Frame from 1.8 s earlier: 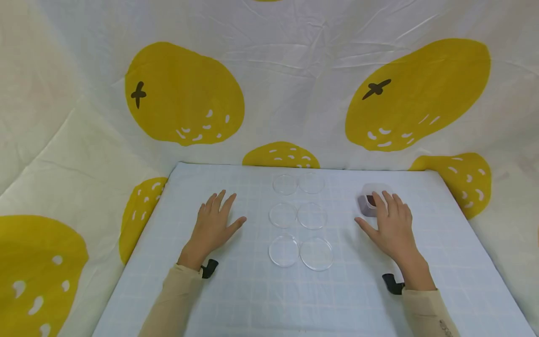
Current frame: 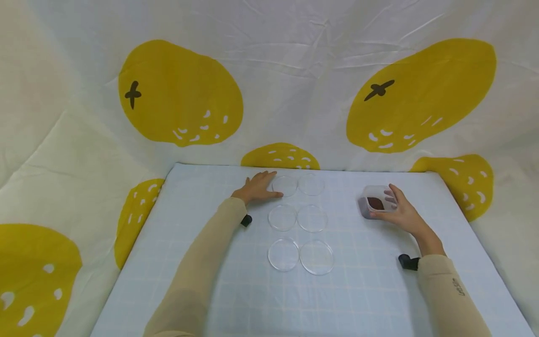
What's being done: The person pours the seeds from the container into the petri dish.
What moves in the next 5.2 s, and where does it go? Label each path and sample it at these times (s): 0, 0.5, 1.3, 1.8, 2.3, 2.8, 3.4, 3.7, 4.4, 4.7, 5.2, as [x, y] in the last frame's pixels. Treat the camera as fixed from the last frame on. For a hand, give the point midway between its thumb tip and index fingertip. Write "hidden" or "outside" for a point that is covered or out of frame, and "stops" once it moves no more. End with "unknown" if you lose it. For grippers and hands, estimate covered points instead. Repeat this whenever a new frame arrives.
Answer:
clear plastic seed container: [376, 201] [377, 201] [372, 196] [355, 187] [333, 180] [314, 176] [301, 176] stops
right hand: [384, 199] [385, 200] [379, 194] [360, 185] [337, 176] [319, 174] [305, 172] [303, 173] [299, 172] stops

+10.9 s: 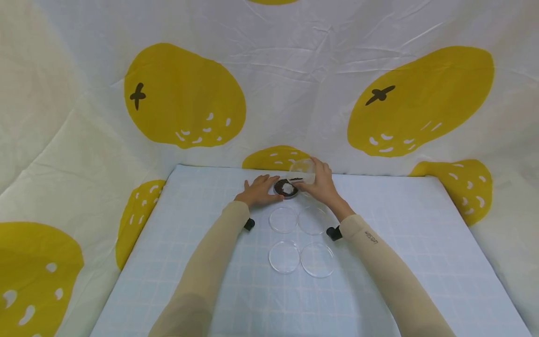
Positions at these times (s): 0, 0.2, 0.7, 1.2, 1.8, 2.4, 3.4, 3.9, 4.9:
clear plastic seed container: [302, 174] [303, 174] [309, 177] [320, 180] [358, 190] [380, 198] [390, 204] stops
right hand: [304, 170] [305, 172] [312, 174] [326, 177] [366, 188] [389, 197] [402, 202] [404, 190] [328, 179]

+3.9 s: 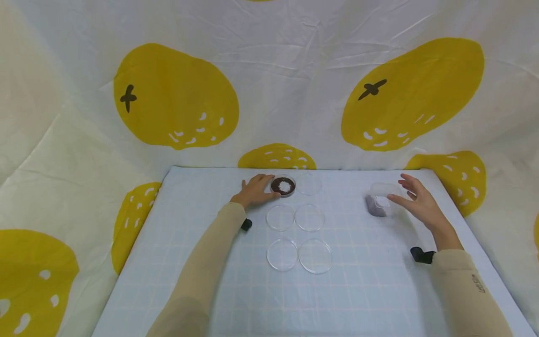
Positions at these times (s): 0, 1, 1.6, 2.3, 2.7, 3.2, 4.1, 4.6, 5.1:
clear petri dish lid: [309, 185] [309, 185] [309, 185] [309, 186] [309, 186] [310, 185] [297, 178] [291, 179] [285, 180]
right hand: [399, 184] [324, 175] [316, 181] [314, 186] [313, 185] [312, 182] [297, 176] [289, 177] [284, 179]

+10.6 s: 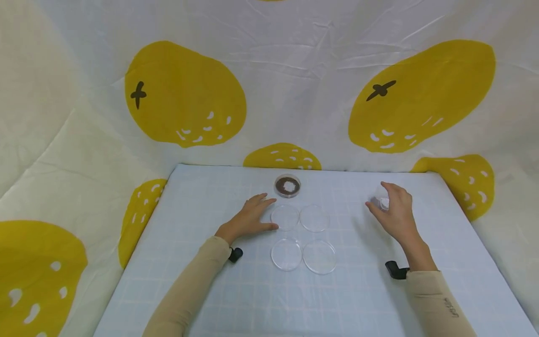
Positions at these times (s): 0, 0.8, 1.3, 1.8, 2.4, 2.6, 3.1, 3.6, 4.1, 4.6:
clear plastic seed container: [387, 198] [390, 201] [386, 200] [368, 197] [337, 195] [332, 196] [321, 198] [312, 199] [307, 200] [303, 201]
right hand: [377, 196] [397, 202] [394, 200] [372, 197] [342, 197] [335, 197] [323, 200] [314, 201] [306, 203] [302, 203]

